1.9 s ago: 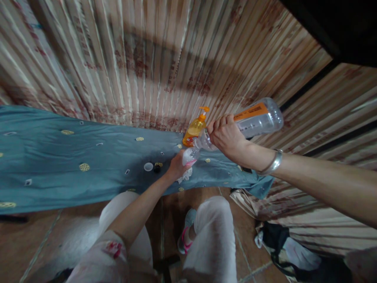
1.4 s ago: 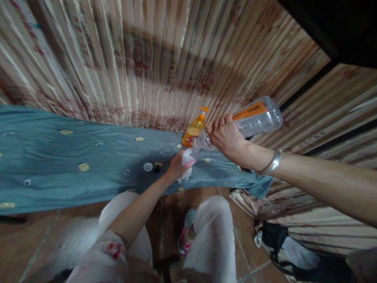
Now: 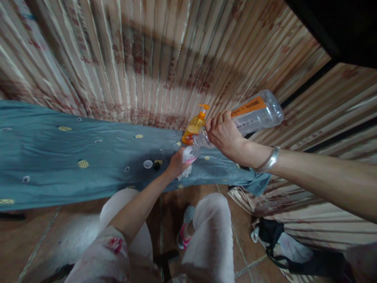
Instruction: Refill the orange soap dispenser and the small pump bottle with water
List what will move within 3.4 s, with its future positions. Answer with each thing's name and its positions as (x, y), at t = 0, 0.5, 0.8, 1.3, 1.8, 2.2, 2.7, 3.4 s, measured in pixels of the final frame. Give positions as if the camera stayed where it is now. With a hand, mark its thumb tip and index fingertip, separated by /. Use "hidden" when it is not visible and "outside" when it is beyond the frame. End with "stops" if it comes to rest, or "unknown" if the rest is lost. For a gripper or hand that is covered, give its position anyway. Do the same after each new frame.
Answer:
large clear bottle with orange label: (242, 120) (242, 120) (242, 120) (243, 121) (241, 140) (235, 146) (234, 147) (216, 181)
right hand: (211, 127)/(209, 119) (211, 128)/(208, 119) (210, 129)/(208, 120) (211, 128)/(210, 119) (226, 136)/(224, 132) (228, 151)/(225, 139) (226, 156)/(224, 141) (209, 184)/(213, 171)

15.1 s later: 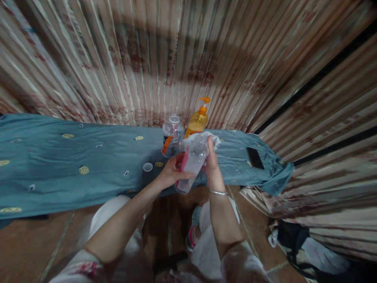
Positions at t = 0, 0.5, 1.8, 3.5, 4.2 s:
small bottle with pink label: (190, 165) (175, 155) (166, 151) (190, 159) (193, 165)
black pump cap: hidden hidden hidden (204, 140) (206, 149)
crumpled white cloth: (206, 140) hidden (189, 177) stops
left hand: (197, 175)/(192, 158) (182, 165)/(174, 149) (173, 157)/(163, 142) (194, 172)/(188, 155) (195, 178)/(190, 160)

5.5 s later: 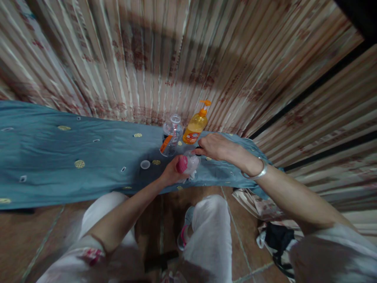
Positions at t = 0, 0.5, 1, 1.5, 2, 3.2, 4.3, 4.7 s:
right hand: (194, 153)/(200, 150) (193, 155)/(199, 151) (194, 158)/(196, 148) (194, 155)/(198, 150) (193, 157)/(196, 149) (193, 155)/(199, 151) (193, 160)/(192, 150) (196, 153)/(196, 149)

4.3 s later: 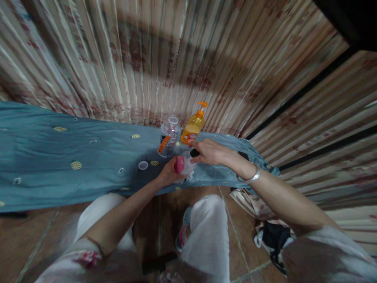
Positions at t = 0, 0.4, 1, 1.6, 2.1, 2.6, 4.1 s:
small bottle with pink label: (184, 164) (186, 160) (193, 146) (193, 144) (191, 143) stops
black pump cap: (195, 153) (197, 147) (205, 128) (201, 127) (199, 126) (200, 127) (200, 130)
left hand: (186, 178)/(182, 161) (187, 175)/(184, 154) (187, 160)/(184, 146) (188, 158)/(188, 144) (188, 156)/(187, 141) (188, 157)/(187, 140) (150, 164)/(144, 149)
right hand: (191, 160)/(190, 150) (194, 153)/(194, 149) (198, 131)/(205, 129) (195, 130)/(200, 127) (193, 128)/(200, 126) (194, 130)/(202, 126) (167, 166)/(164, 162)

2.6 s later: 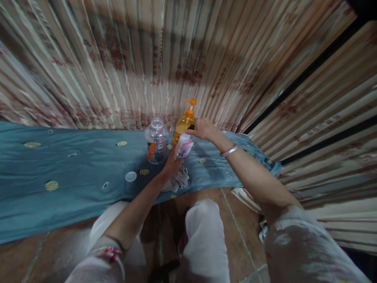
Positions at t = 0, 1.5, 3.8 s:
large clear bottle with orange label: (156, 141) (156, 141) (165, 176)
left hand: (183, 160)/(180, 142) (140, 174)/(132, 158) (174, 183)/(170, 164)
right hand: (186, 131)/(194, 126) (159, 174)/(156, 170) (164, 148)/(165, 143)

